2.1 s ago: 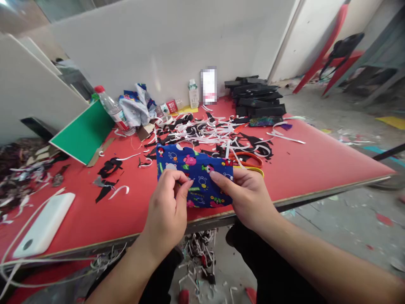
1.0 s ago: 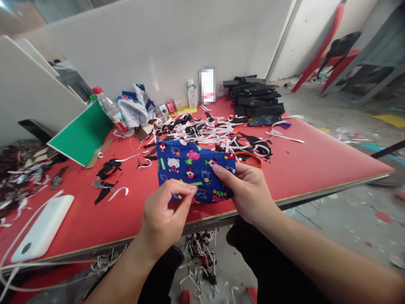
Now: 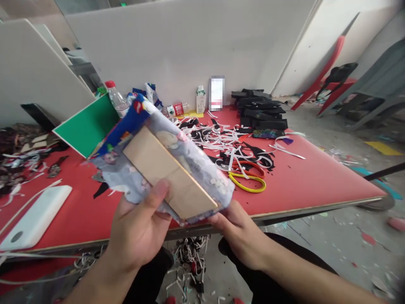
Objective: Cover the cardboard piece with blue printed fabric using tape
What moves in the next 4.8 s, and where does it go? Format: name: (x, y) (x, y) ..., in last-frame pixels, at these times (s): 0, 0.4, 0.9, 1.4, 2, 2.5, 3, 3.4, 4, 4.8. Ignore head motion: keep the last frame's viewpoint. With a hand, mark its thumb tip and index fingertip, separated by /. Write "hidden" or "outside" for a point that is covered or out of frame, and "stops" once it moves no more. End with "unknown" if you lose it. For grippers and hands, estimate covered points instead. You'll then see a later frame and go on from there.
blue printed fabric with cardboard piece: (165, 167) (187, 176) (193, 179) (182, 173) (205, 205) (182, 174) (178, 173) (173, 167) (172, 169) (170, 171)
scissors with yellow and red handles: (238, 172) (238, 172) (238, 172) (238, 172) (238, 172) (238, 172) (248, 156) (257, 118) (198, 238) (200, 221)
left hand: (171, 174)/(165, 155) (186, 185)/(187, 169) (188, 180)/(192, 168) (191, 193)/(188, 173) (191, 217)/(204, 194) (178, 177)/(175, 172) (181, 182)/(178, 179) (178, 177)/(176, 171) (174, 173)/(171, 165) (172, 176)/(165, 163)
right hand: (203, 210)/(188, 205) (215, 178)/(209, 182) (216, 178)/(212, 181) (239, 162)/(223, 165) (233, 225)/(232, 135) (239, 157)/(237, 158) (265, 156)/(260, 153) (264, 129)/(266, 127) (202, 240)/(187, 262) (197, 222)/(195, 249)

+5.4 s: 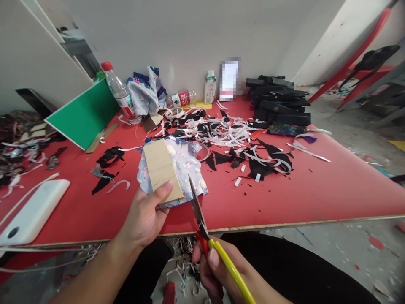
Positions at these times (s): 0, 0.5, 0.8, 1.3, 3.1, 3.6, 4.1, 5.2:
blue printed fabric with cardboard piece: (168, 171) (166, 171) (170, 175) (169, 175) (182, 189) (186, 193) (188, 198) (192, 200)
scissors with yellow and red handles: (208, 240) (207, 241) (210, 239) (209, 242) (225, 234) (229, 234) (234, 241) (237, 232)
left hand: (172, 179)/(161, 158) (173, 181)/(164, 159) (178, 187)/(172, 162) (177, 187)/(172, 162) (193, 209)/(198, 197) (199, 219)/(206, 217) (200, 226)/(207, 218) (170, 173)/(178, 164)
right hand: (208, 244)/(196, 266) (209, 248)/(199, 270) (211, 247)/(193, 264) (210, 252)/(197, 265) (222, 242)/(203, 256) (226, 246)/(204, 255) (230, 257)/(196, 251) (205, 238)/(210, 233)

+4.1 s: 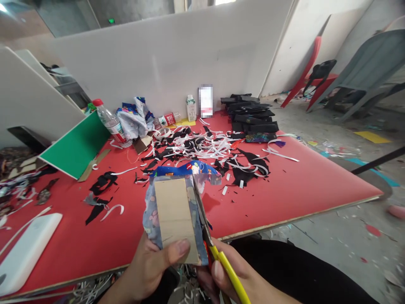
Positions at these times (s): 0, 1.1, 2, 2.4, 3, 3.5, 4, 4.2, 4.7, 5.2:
blue printed fabric with cardboard piece: (177, 215) (181, 216) (180, 203) (175, 216) (160, 229) (165, 217) (169, 218) (167, 219) (171, 220) (171, 212)
scissors with yellow and red handles: (211, 247) (216, 232) (211, 215) (207, 225) (194, 235) (202, 236) (171, 267) (162, 237) (182, 231) (178, 226)
left hand: (189, 239)/(195, 231) (160, 193)/(165, 185) (161, 187)/(173, 180) (169, 200)/(159, 184) (142, 209)/(139, 207) (155, 181)/(157, 179) (162, 197)/(167, 184) (155, 209)/(161, 197) (165, 209)/(162, 188) (166, 180)/(166, 174)
right hand: (211, 263)/(190, 266) (194, 250)/(202, 246) (198, 219)/(196, 232) (203, 220)/(200, 250) (182, 236)/(189, 263) (184, 253)/(199, 263) (155, 289)/outside (148, 231)/(159, 273) (168, 230)/(185, 259) (162, 228)/(180, 253)

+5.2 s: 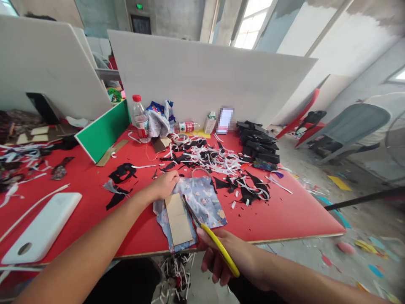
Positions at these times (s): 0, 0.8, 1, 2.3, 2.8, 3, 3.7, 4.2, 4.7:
blue printed fabric with cardboard piece: (184, 213) (182, 212) (184, 213) (191, 212) (191, 220) (192, 222) (188, 230) (184, 206) (187, 195)
scissors with yellow and red handles: (202, 226) (202, 226) (204, 226) (212, 226) (212, 229) (211, 232) (211, 226) (205, 186) (222, 188)
left hand: (183, 183)/(182, 177) (180, 171)/(179, 180) (182, 172)/(180, 180) (189, 178)/(186, 191) (190, 181)/(184, 196) (192, 183)/(185, 199) (194, 192)/(184, 205) (166, 168)/(163, 181) (163, 172)/(162, 180)
right hand: (194, 226)/(198, 249) (205, 229)/(197, 246) (207, 229)/(197, 246) (216, 233)/(203, 244) (212, 234)/(203, 246) (216, 244)/(200, 246) (212, 233)/(202, 243) (202, 193)/(211, 195) (216, 190)/(207, 198)

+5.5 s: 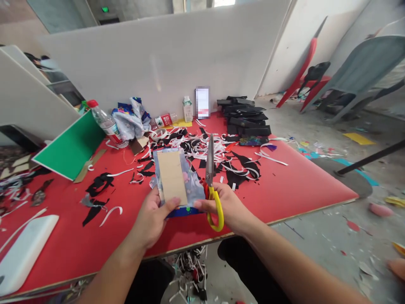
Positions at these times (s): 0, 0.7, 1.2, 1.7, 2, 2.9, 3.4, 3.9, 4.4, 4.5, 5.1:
blue printed fabric with cardboard piece: (173, 180) (172, 182) (143, 184) (116, 181) (128, 184) (136, 185) (134, 186) (133, 187) (134, 188) (135, 189) (141, 192)
scissors with yellow and red handles: (211, 186) (221, 182) (207, 214) (191, 237) (192, 236) (196, 229) (197, 228) (196, 227) (196, 229) (195, 228) (198, 231)
left hand: (180, 198)/(178, 183) (179, 189)/(172, 183) (159, 180)/(151, 176) (140, 174)/(139, 176) (148, 178)/(144, 182) (158, 181)/(150, 175) (158, 181)/(149, 175) (157, 182)/(148, 178) (157, 185)/(147, 180) (158, 185)/(149, 182) (166, 191)/(152, 182)
right hand: (194, 201)/(195, 195) (199, 191)/(204, 183) (195, 224)/(193, 221) (171, 260)/(186, 247) (172, 255)/(187, 247) (183, 236)/(192, 243) (183, 236)/(192, 244) (185, 234)/(193, 241) (185, 242)/(190, 245) (185, 241)/(189, 246) (191, 242)/(187, 245)

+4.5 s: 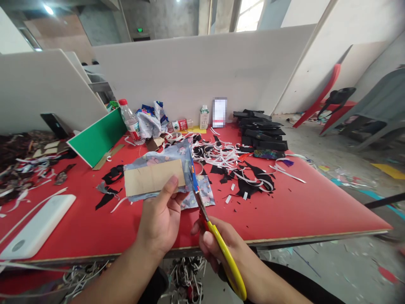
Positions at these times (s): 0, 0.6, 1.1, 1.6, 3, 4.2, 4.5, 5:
blue printed fabric with cardboard piece: (157, 174) (162, 178) (168, 180) (173, 184) (172, 187) (195, 185) (153, 167) (165, 173)
scissors with yellow and red handles: (208, 222) (211, 224) (214, 223) (217, 218) (226, 204) (243, 197) (225, 233) (219, 236)
left hand: (179, 174)/(168, 171) (185, 179)/(171, 171) (197, 187)/(191, 187) (202, 191)/(185, 180) (199, 193)/(182, 168) (206, 199)/(204, 185) (167, 173)/(163, 160) (179, 181)/(176, 164)
right hand: (200, 228)/(199, 241) (206, 230)/(196, 239) (209, 229)/(201, 240) (212, 223)/(204, 235) (215, 205)/(216, 219) (217, 208)/(224, 204) (214, 249)/(219, 249) (208, 249)/(212, 253)

